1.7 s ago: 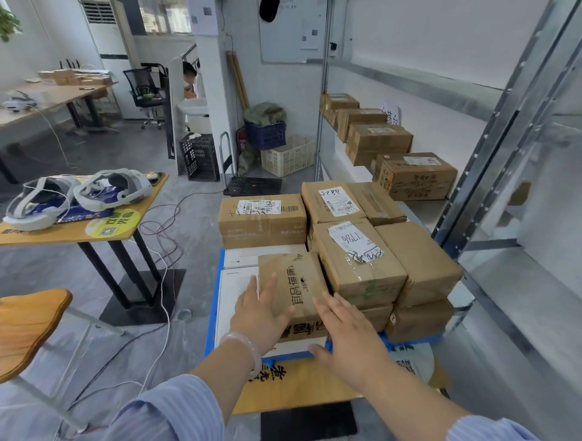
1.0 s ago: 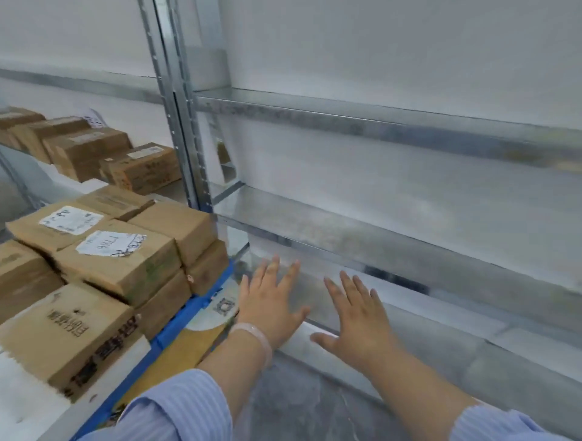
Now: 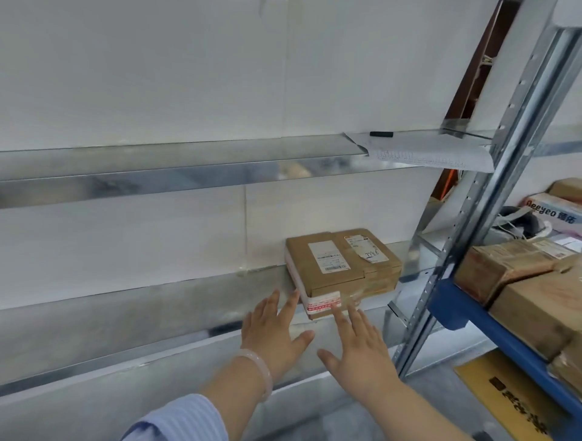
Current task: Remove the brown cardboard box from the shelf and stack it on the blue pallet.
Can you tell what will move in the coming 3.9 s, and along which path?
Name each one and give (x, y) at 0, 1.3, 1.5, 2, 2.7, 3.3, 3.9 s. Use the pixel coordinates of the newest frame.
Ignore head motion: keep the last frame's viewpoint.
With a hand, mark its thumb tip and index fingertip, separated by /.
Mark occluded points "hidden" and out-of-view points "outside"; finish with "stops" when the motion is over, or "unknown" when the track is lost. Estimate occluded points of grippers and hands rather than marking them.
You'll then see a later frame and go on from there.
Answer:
brown box with white barcode label and red sticker: (320, 271) (293, 273) (255, 292) outside hidden hidden hidden
left hand: (311, 328)/(294, 287) (299, 288)/(281, 268) (265, 305)/(234, 290) outside unknown
right hand: (318, 343)/(337, 299) (303, 276)/(302, 251) (265, 295)/(259, 266) outside/(34, 396) unknown

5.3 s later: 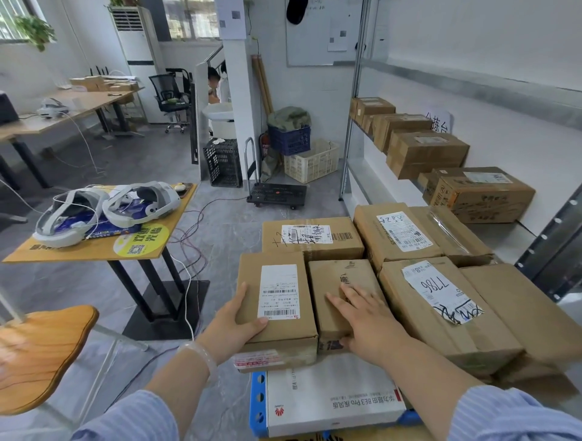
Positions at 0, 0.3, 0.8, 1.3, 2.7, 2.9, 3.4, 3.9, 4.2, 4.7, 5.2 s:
brown box with white barcode label and red sticker: (275, 305) (276, 302) (279, 300) (279, 296) (280, 292) (291, 319) stops
left hand: (267, 317)/(245, 280) (268, 316)/(243, 280) (272, 309)/(242, 277) (274, 305)/(244, 273) (291, 274)/(274, 249) (300, 274)/(285, 246) (417, 285)/(408, 231) outside unknown
right hand: (340, 334)/(327, 288) (340, 326)/(326, 283) (337, 323)/(327, 280) (333, 325)/(326, 280) (324, 300)/(326, 270) (326, 297)/(329, 263) (417, 309)/(443, 256) outside unknown

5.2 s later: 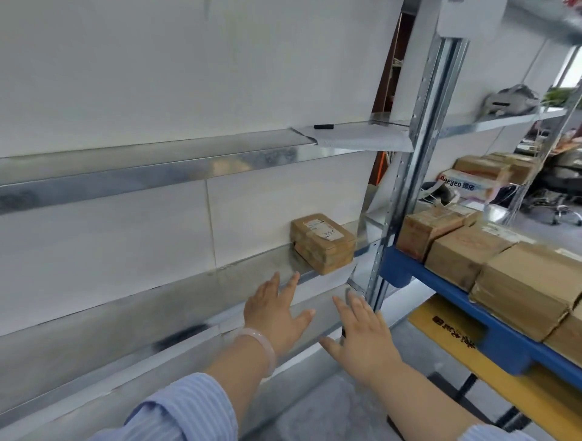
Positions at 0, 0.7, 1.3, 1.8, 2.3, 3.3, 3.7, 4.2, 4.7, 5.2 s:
worn taped brown box with blue-underlined 7786 label: (322, 242) (322, 241) (307, 254) (199, 303) outside hidden hidden hidden hidden hidden
left hand: (313, 304)/(295, 268) (326, 250)/(310, 234) (321, 239)/(300, 227) (215, 298)/(176, 285) unknown
right hand: (321, 326)/(337, 285) (330, 243)/(337, 226) (319, 235)/(316, 219) (210, 286)/(196, 261) outside unknown

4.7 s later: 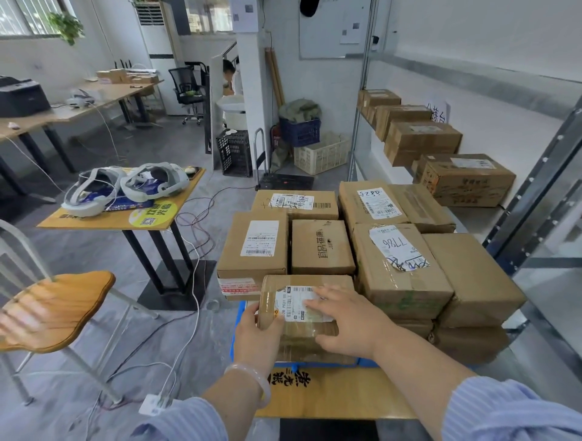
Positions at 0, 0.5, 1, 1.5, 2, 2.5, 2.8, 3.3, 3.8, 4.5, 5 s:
left hand: (281, 315)/(267, 302) (287, 314)/(274, 296) (269, 278)/(257, 251) (276, 262)/(272, 241) (282, 266)/(276, 244) (283, 270)/(276, 241) (285, 268)/(278, 240) (277, 226)/(272, 208) (284, 210)/(276, 201) (293, 218)/(285, 203) (295, 274)/(294, 245)
right hand: (314, 335)/(304, 295) (321, 333)/(310, 290) (303, 329)/(307, 279) (299, 278)/(308, 249) (292, 274)/(305, 254) (293, 274)/(305, 251) (298, 271)/(311, 246) (295, 230)/(306, 210) (298, 217)/(305, 204) (302, 216)/(309, 200) (298, 267)/(307, 240)

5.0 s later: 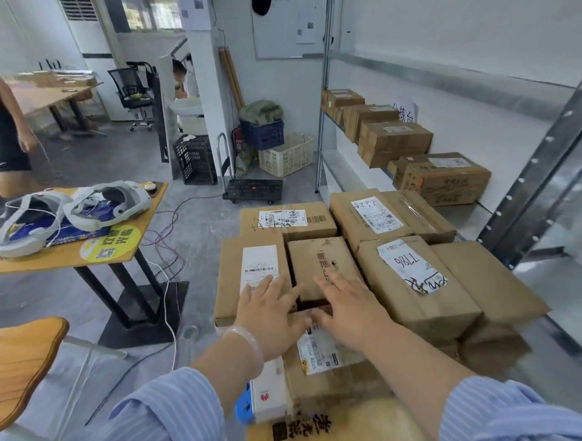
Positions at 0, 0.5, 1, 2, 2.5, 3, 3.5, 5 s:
left hand: (309, 315)/(300, 278) (312, 353)/(302, 307) (399, 321)/(386, 277) (466, 323)/(452, 282) (450, 293)/(427, 259) (449, 329)/(424, 284) (355, 436)/(333, 375) (271, 295)/(257, 270)
right hand: (311, 305)/(315, 270) (322, 336)/(328, 299) (416, 292)/(415, 260) (486, 287)/(480, 264) (474, 273)/(466, 244) (470, 312)/(461, 269) (397, 425)/(390, 359) (302, 289)/(305, 266)

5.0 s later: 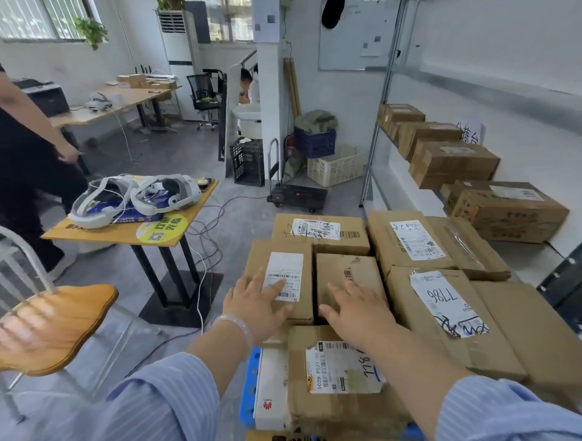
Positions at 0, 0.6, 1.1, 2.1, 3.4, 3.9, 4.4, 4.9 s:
left hand: (290, 302)/(281, 275) (295, 301)/(285, 271) (303, 255)/(296, 235) (332, 253)/(322, 236) (430, 281)/(420, 259) (455, 313)/(448, 274) (453, 329)/(444, 288) (463, 342)/(453, 300)
right hand: (322, 303)/(329, 280) (319, 296)/(328, 277) (331, 252)/(340, 234) (352, 243)/(356, 225) (463, 259)/(470, 246) (513, 300)/(517, 277) (512, 312)/(521, 287) (569, 336)/(558, 343)

